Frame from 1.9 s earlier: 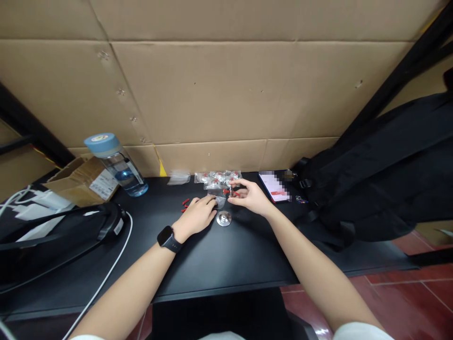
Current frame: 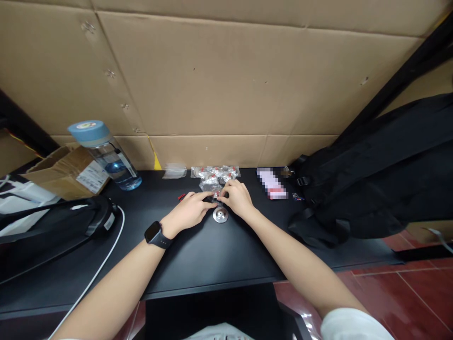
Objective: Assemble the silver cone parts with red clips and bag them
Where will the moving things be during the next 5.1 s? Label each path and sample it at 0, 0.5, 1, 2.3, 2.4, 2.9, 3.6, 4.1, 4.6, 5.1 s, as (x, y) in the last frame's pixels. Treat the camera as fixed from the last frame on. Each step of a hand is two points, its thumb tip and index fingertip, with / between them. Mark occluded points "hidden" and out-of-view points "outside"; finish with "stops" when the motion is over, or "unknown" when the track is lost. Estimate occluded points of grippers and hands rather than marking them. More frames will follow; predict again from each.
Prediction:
silver cone with red clip: (216, 194) (213, 189) (211, 188) (209, 191) (204, 188) hidden hidden hidden hidden hidden
small clear plastic bag: (210, 191) (211, 190) (212, 193) (209, 189) (204, 188) (193, 187) (191, 187) (185, 180) stops
silver cone part: (220, 214) (220, 214) (220, 214) (220, 214) (220, 214) (220, 214) (220, 214) (221, 213) (220, 206) (212, 195)
small red clip: hidden hidden hidden hidden hidden hidden hidden hidden (197, 201) (209, 195)
left hand: (208, 208)/(220, 208) (198, 206)/(213, 210) (204, 198)/(205, 198) (200, 190)/(203, 183) (196, 188)/(198, 184) (194, 186)/(186, 182) (195, 185)/(187, 186) (194, 194)/(195, 185) (199, 201)/(198, 203) (211, 196)/(212, 198)
right hand: (217, 198)/(222, 198) (215, 198)/(219, 191) (221, 195)/(220, 195) (222, 192)/(217, 182) (223, 193)/(218, 183) (223, 197)/(220, 196) (223, 201)/(219, 200) (221, 223)/(215, 210) (222, 216)/(214, 205) (215, 206)/(213, 191)

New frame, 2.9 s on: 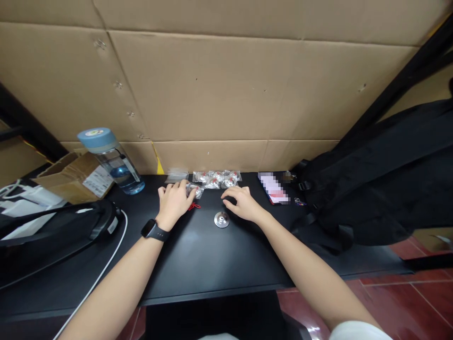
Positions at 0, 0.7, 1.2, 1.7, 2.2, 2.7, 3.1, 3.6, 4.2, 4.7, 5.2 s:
small clear plastic bag: (195, 191) (194, 190) (189, 183) stops
silver cone part: (222, 219) (222, 219) (223, 217) (222, 210) (214, 199) stops
small red clip: hidden hidden hidden (199, 205) (211, 199) hidden hidden hidden (214, 196) (216, 197) hidden
left hand: (196, 190)/(189, 186) (197, 189)/(189, 189) (196, 197)/(197, 189) (201, 204)/(201, 207) (213, 200)/(214, 202) (213, 198)/(214, 199) (210, 201)/(212, 199) (210, 199)/(213, 198) (208, 198)/(211, 199) stops
right hand: (225, 201)/(222, 200) (225, 205)/(221, 204) (222, 227)/(217, 214) (224, 220)/(216, 209) (217, 210)/(215, 195) (215, 210)/(217, 196) (214, 210)/(219, 197) (215, 209)/(221, 197) (219, 206)/(221, 195) (219, 207)/(222, 194) (215, 211)/(220, 201)

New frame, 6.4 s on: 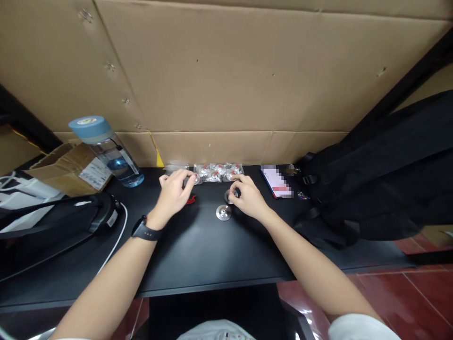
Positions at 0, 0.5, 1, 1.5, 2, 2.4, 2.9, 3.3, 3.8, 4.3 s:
silver cone part: (224, 212) (224, 212) (226, 202) (223, 195) (221, 194) (220, 192) (218, 195) (217, 195) (218, 193) (220, 197)
small red clip: hidden (195, 199) (203, 191) (205, 188) (209, 187) (217, 195) (218, 197) (219, 196) (221, 194) hidden
left hand: (195, 179)/(196, 181) (196, 197)/(192, 199) (203, 191)/(203, 189) (205, 187)/(208, 187) (210, 192)/(207, 192) (215, 195)/(216, 195) (213, 196)/(215, 195) (211, 197)/(214, 194) (212, 195)/(213, 193) (221, 200)/(221, 197)
right hand: (231, 195)/(231, 197) (226, 221)/(221, 210) (226, 213)/(218, 198) (226, 208)/(221, 191) (224, 203)/(224, 189) (223, 202)/(225, 188) (220, 206)/(222, 192) (219, 206)/(220, 193) (221, 197)/(219, 195) (223, 196)/(222, 198)

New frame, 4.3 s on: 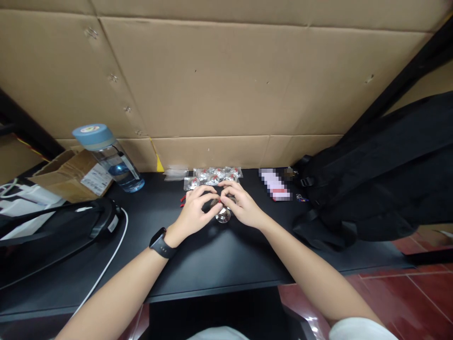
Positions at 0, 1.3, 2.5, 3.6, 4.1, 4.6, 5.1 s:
silver cone part: hidden (233, 199) (224, 201) (237, 182) (233, 200) (225, 199) (220, 193)
silver cone part: (219, 200) (214, 198) (222, 199) (236, 182) (232, 200) (224, 199) (219, 193)
small red clip: hidden hidden (224, 201) (239, 183) (237, 198) hidden hidden
left hand: (220, 204)/(220, 200) (211, 198)/(212, 202) (212, 196)/(212, 199) (218, 209)/(217, 209) (222, 210)/(225, 204) (222, 213)/(228, 210) (220, 211)/(222, 214)
right hand: (222, 199)/(221, 201) (236, 198)/(234, 200) (217, 207)/(214, 192) (231, 188)/(231, 176) (233, 208)/(232, 201) (230, 203)/(228, 204) (220, 196)/(223, 195)

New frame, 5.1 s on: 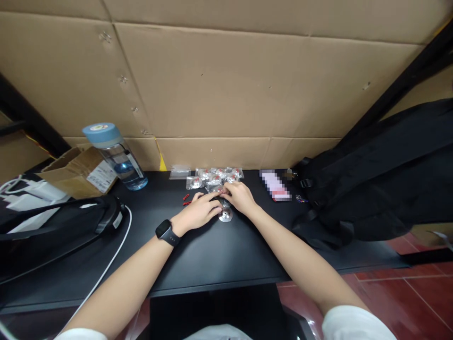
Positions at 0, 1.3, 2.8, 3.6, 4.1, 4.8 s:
left hand: (221, 209)/(224, 212) (209, 200)/(209, 200) (210, 195)/(209, 183) (214, 198)/(215, 191) (216, 197)/(219, 187) (201, 204)/(201, 205)
right hand: (222, 195)/(224, 194) (226, 199)/(219, 199) (230, 191)/(233, 184) (232, 190)/(228, 187) (227, 194)/(221, 189) (228, 224)/(217, 211)

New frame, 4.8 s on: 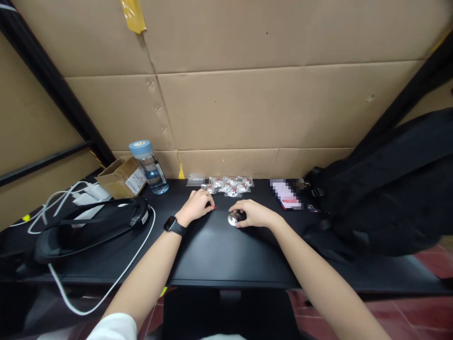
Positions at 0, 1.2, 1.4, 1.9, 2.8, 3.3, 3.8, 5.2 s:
silver cone part: (235, 217) (239, 196) (238, 197) (236, 198) (235, 203) (248, 204) hidden hidden
silver cone part: hidden (235, 220) (235, 220) (235, 220) (235, 220) (235, 220) (236, 217) (233, 198)
small red clip: hidden hidden hidden hidden hidden (212, 208) (217, 209) (234, 200)
left hand: (214, 207)/(214, 209) (233, 199)/(233, 196) (232, 197)/(233, 198) (232, 198)/(233, 199) (237, 205)/(239, 200) (209, 204)/(210, 205) (217, 207)/(215, 210) (231, 200)/(231, 201)
right hand: (238, 227)/(228, 214) (238, 207)/(240, 191) (238, 207)/(241, 192) (234, 208)/(238, 197) (238, 200)/(239, 204) (244, 209)/(240, 204) (239, 223)/(231, 214) (235, 201)/(234, 201)

